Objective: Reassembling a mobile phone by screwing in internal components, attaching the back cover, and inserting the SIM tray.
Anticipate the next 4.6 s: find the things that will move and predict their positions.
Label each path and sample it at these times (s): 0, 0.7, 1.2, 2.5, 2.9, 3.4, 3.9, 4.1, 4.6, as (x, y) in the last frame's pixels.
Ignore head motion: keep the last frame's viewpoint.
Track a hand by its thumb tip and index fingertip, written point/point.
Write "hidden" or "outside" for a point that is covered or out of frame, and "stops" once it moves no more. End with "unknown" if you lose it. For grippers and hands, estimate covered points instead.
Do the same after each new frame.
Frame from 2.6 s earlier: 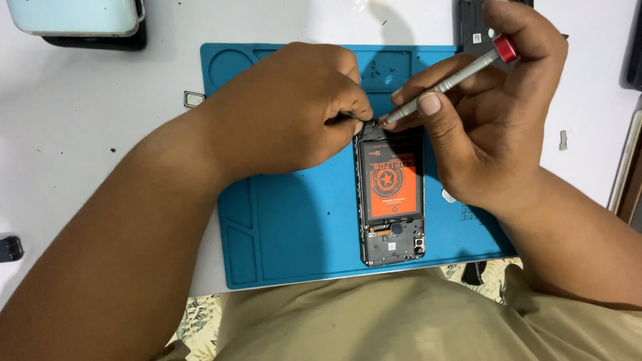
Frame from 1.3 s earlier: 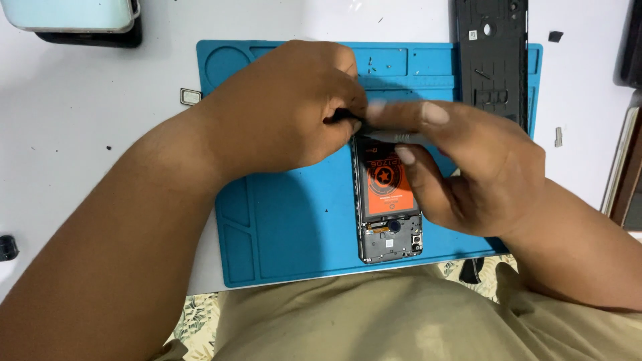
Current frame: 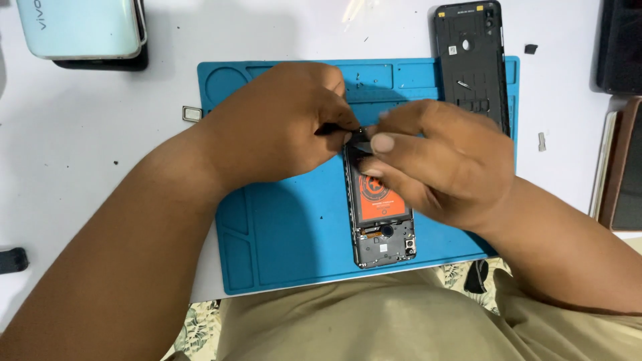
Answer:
silver screwdriver with red cap: (365, 147) (471, 90) (532, 58) (542, 47) (544, 54) (523, 65) (490, 80) (491, 81) (497, 88)
left hand: (345, 136)/(361, 141) (346, 136)/(330, 146) (356, 135)/(355, 127) (370, 129)/(359, 121) (371, 129)/(362, 123) (383, 144)/(392, 113) (383, 145)/(387, 132) (382, 142)/(385, 137) (380, 141)/(390, 133)
right hand: (370, 164)/(377, 142) (375, 157)/(392, 115) (523, 59)/(513, 71) (542, 54)/(528, 69) (555, 51)/(533, 57) (503, 73)/outside (463, 98)/outside (462, 96)/outside (463, 105)/(574, 7)

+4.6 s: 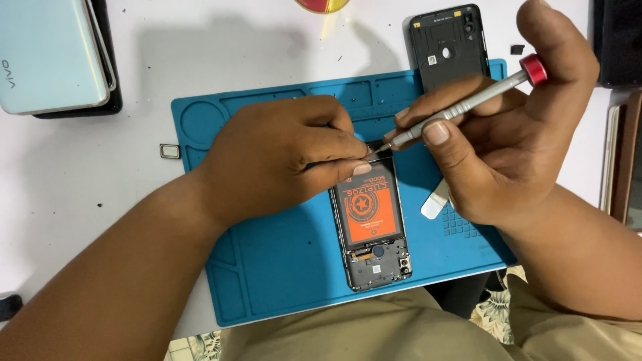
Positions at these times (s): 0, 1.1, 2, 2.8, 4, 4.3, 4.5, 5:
silver screwdriver with red cap: (461, 107) (468, 111) (463, 105) (417, 132) (363, 169) (358, 170) (361, 170) hidden
left hand: (355, 162)/(366, 153) (354, 157)/(362, 143) (335, 149)/(347, 146) (333, 153)/(338, 147) (325, 153)/(340, 153) (325, 155)/(330, 159) (319, 144)/(338, 137) (314, 151)/(338, 133)
right hand: (431, 124)/(527, 22) (437, 123)/(544, 33) (431, 113)/(504, 38) (395, 145)/(457, 73) (374, 187)/(380, 153) (373, 189)/(377, 161) (362, 193)/(377, 163) (364, 189)/(370, 171)

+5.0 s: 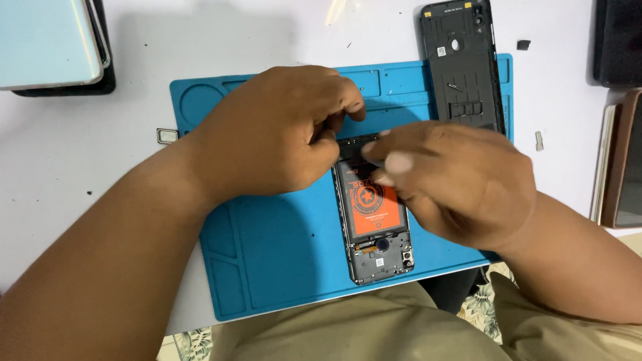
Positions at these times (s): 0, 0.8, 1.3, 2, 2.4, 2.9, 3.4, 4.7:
silver screwdriver with red cap: hidden hidden (562, 35) (535, 62) (527, 72) (529, 69) (512, 71) (418, 90)
left hand: (326, 139)/(352, 121) (327, 139)/(348, 124) (344, 146)/(350, 140) (343, 167)/(357, 142) (349, 164)/(360, 140) (349, 166)/(363, 140) (343, 135)/(354, 129) (338, 137)/(333, 153)
right hand: (383, 179)/(396, 158) (370, 178)/(391, 161) (593, 8)/outside (561, 50)/(535, 65) (524, 94)/(510, 111) (518, 96)/(495, 102) (488, 80)/outside (388, 93)/(445, 35)

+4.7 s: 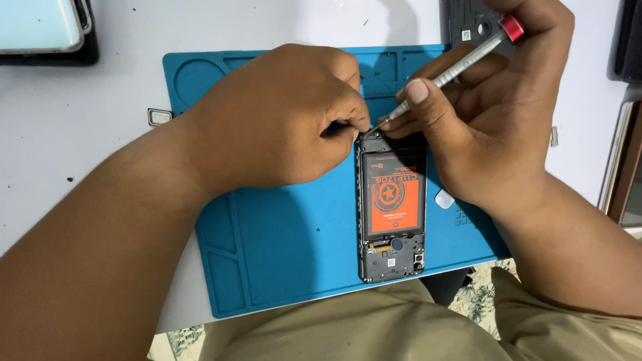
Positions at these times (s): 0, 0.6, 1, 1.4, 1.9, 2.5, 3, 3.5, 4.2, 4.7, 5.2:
silver screwdriver with red cap: (446, 76) (447, 79) (449, 84) (441, 126) (403, 144) (410, 140) (407, 139) (396, 145) (567, 50) (599, 30) (571, 70)
left hand: (349, 125)/(341, 142) (353, 125)/(338, 145) (352, 124)/(338, 144) (347, 126)/(347, 140) (347, 127)/(361, 134) (340, 129)/(361, 133) (342, 127)/(360, 137) (346, 128)/(365, 135) (352, 136)/(362, 135) (360, 134)/(359, 124) (360, 136)/(358, 123)
right hand: (410, 79)/(485, 13) (408, 83)/(484, 12) (407, 87)/(492, 18) (399, 135)/(485, 73) (391, 157)/(423, 125) (403, 150)/(434, 99) (382, 150)/(402, 129) (403, 159)/(410, 129) (592, 40)/(588, 31) (579, 43)/(607, 63) (563, 60)/(589, 86)

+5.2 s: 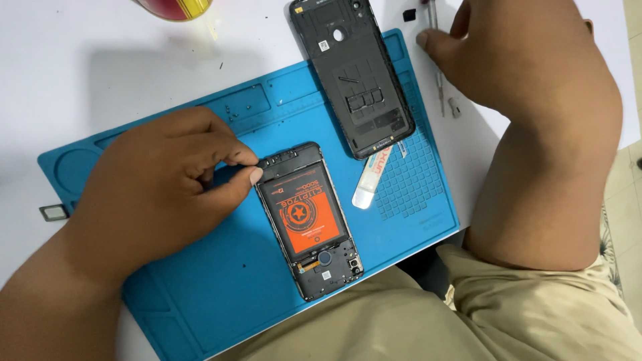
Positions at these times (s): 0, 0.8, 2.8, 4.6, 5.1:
silver screwdriver with red cap: (436, 50) (406, 47) stops
black phone back cover: (352, 74) (352, 74) (361, 126) hidden hidden
long SIM tray frame: (364, 99) (288, 124) stops
left hand: (249, 174)/(249, 161) (255, 175)/(255, 163) (240, 159)/(249, 157) unknown
right hand: (430, 41)/(462, 59) (301, 133)/(303, 126) (312, 56)/(315, 52) unknown

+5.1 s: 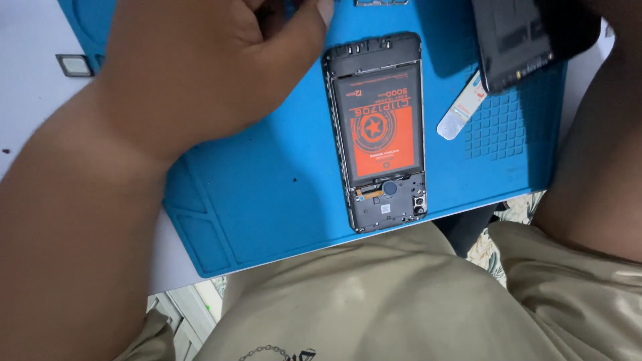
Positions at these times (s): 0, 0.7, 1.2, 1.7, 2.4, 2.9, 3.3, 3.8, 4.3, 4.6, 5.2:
black phone back cover: hidden (441, 71) (448, 62) (430, 56) (472, 47) (430, 43) (432, 73) (419, 79) (419, 85) (430, 70) (436, 58)
thin black side button strip: hidden (449, 91) (449, 91) (445, 80) (476, 71) (442, 76) outside outside outside hidden hidden
left hand: (322, 7)/(270, 41) (376, 66)/outside (362, 65)/outside (357, 62)/outside (371, 61)/outside (356, 52)/outside (366, 69)/outside (361, 69)/outside (364, 73)/(399, 3) (360, 63)/outside (357, 61)/outside

